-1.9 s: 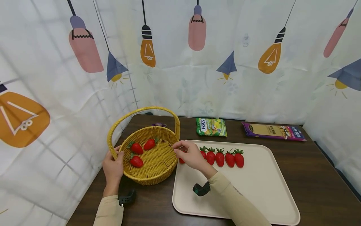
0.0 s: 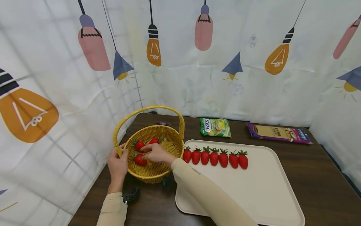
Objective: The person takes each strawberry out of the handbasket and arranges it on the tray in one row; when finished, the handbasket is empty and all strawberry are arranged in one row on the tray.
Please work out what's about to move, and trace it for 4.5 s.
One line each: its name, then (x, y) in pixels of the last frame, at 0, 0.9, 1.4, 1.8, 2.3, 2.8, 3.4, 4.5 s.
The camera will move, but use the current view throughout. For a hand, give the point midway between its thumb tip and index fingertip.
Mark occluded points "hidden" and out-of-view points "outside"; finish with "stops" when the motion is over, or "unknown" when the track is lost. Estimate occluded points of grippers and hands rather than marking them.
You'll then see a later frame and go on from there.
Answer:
red strawberry: (140, 160) (139, 171) (140, 170) (142, 169) (156, 159) (170, 156) (198, 156) (238, 146)
right hand: (134, 156) (131, 172) (132, 175) (133, 172) (147, 158) (162, 154) (192, 152) (234, 143)

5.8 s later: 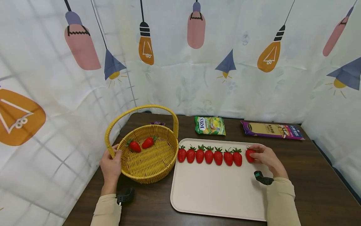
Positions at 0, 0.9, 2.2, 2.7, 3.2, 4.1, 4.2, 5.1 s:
right hand: (246, 153) (244, 157) (251, 143) (226, 140) (183, 139) (142, 147) (141, 145) (133, 141)

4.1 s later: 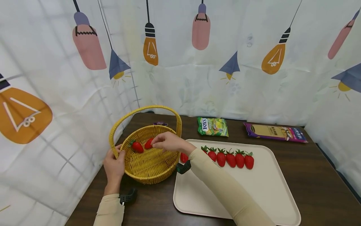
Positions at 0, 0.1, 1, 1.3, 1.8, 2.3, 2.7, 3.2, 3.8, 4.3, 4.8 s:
red strawberry: (137, 147) (137, 147) (137, 147) (137, 147) (137, 153) (135, 161) (137, 170) (141, 161) (151, 155) (165, 153) (192, 153)
right hand: (146, 147) (144, 145) (136, 140) (135, 143) (126, 151) (126, 162) (126, 171) (130, 162) (141, 154) (157, 152) (184, 151)

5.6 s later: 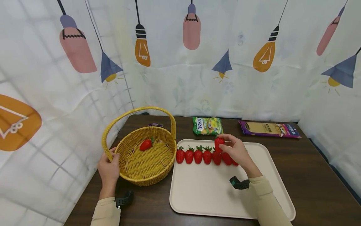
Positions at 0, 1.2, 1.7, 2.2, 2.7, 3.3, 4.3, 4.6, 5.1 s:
red strawberry: (219, 144) (259, 151) (257, 156) (255, 159) stops
right hand: (214, 141) (254, 149) (252, 154) (251, 158) (250, 158) (255, 149) (206, 140) (174, 142) (149, 148)

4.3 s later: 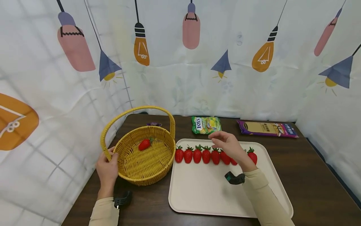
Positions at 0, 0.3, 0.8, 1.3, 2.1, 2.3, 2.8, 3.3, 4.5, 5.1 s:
red strawberry: (144, 144) (144, 144) (144, 144) (144, 144) (144, 145) (145, 145) (144, 157) (145, 163) (145, 175) (152, 164)
right hand: (205, 140) (173, 142) (148, 147) (136, 144) (137, 139) (137, 140) (133, 153) (134, 155) (138, 179) (140, 165)

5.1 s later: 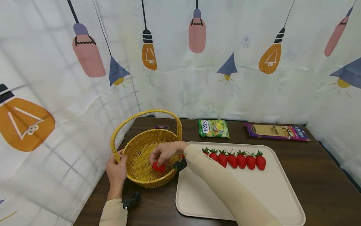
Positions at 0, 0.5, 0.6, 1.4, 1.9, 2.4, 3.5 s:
red strawberry: (159, 166) (163, 154) (166, 152) (201, 160) (224, 157) (248, 149) (272, 160)
right hand: (148, 167) (153, 154) (156, 152) (192, 159) (218, 155) (243, 146) (268, 157)

